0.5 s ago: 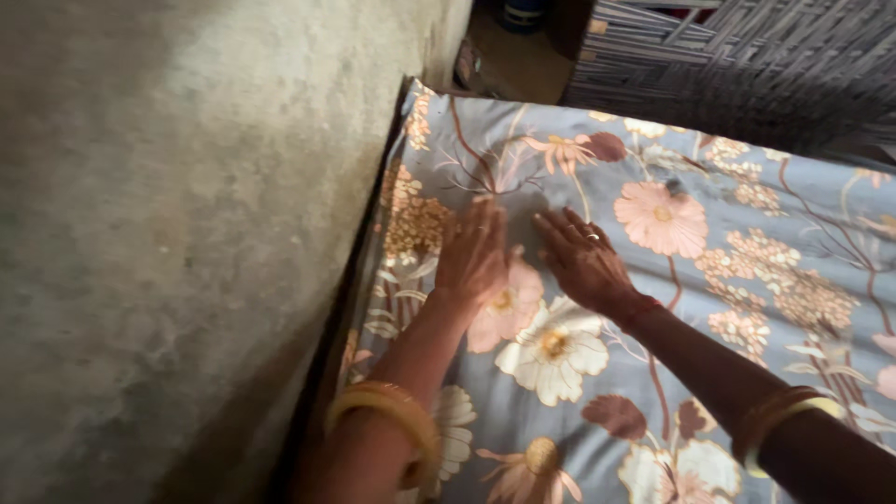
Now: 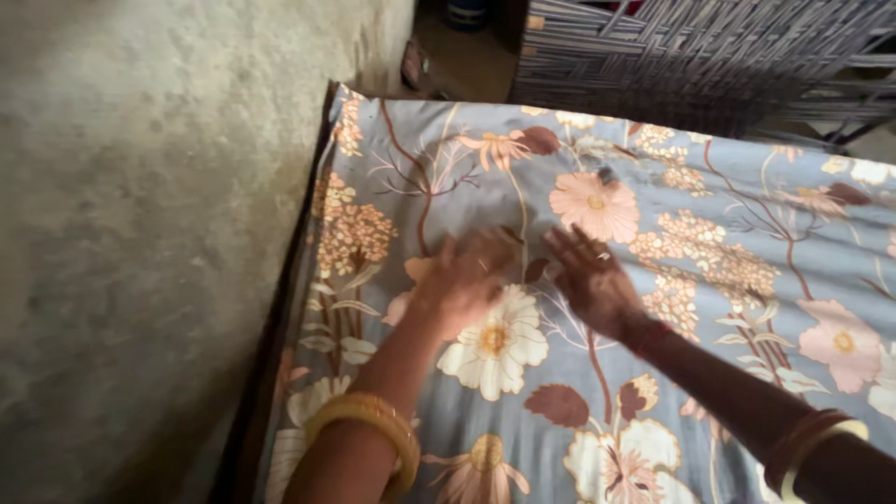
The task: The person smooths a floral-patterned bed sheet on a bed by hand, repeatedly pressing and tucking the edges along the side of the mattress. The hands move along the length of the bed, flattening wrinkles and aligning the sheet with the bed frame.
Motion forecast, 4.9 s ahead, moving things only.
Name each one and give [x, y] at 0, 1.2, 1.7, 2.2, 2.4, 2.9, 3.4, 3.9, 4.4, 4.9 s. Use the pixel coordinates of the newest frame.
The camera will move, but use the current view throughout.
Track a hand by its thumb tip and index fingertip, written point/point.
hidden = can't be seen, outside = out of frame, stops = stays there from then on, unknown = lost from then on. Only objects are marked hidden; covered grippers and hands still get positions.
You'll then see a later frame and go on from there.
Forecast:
grey floral bed sheet: [595, 311] [590, 311] [592, 305] [585, 300] [586, 296] [584, 293] [585, 288] [585, 284] [581, 289] [564, 278]
left hand: [495, 299]/[501, 270] [537, 286]/[519, 225] [545, 276]/[527, 199] [550, 255]/[528, 190] [552, 247]/[532, 182] [550, 249]/[530, 178] [552, 251]/[529, 176] [553, 251]/[526, 178] [459, 194]/[462, 163] [407, 160]/[398, 128]
right hand: [553, 277]/[547, 244] [541, 276]/[533, 236] [548, 213]/[547, 189] [577, 176]/[582, 152] [561, 173]/[562, 147] [553, 164]/[556, 134] [550, 131]/[560, 103] [480, 155]/[470, 135] [469, 172]/[471, 157] [411, 160]/[408, 133]

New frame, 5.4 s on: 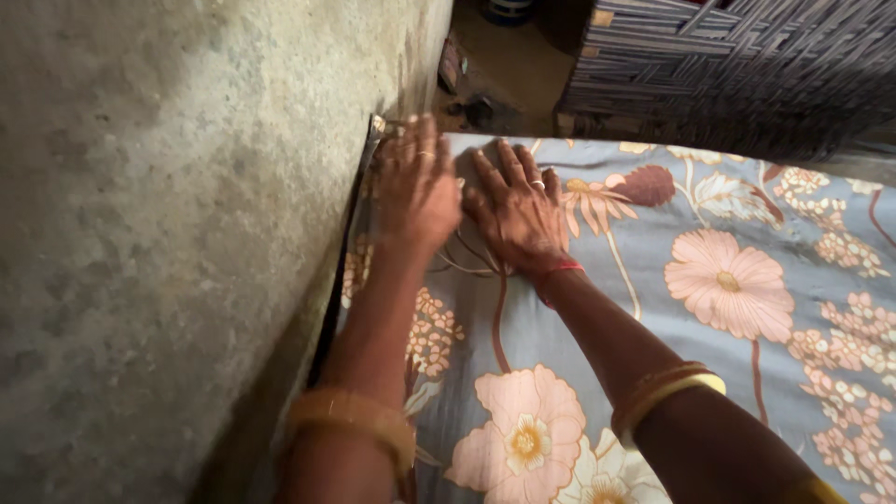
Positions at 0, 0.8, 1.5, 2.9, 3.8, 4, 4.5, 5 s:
grey floral bed sheet: [686, 378] [698, 408] [722, 417] outside outside outside outside [730, 477]
left hand: [461, 179]/[436, 129] [584, 282]/[570, 227] [610, 309]/[614, 252] [652, 501]/[665, 435] [653, 479]/[656, 416] outside/[706, 453] [721, 435]/[736, 386] [716, 417]/[730, 368]
right hand: [472, 199]/[480, 154] [591, 197]/[568, 171] [627, 288]/[625, 245] outside outside outside outside [806, 427]/[802, 372]

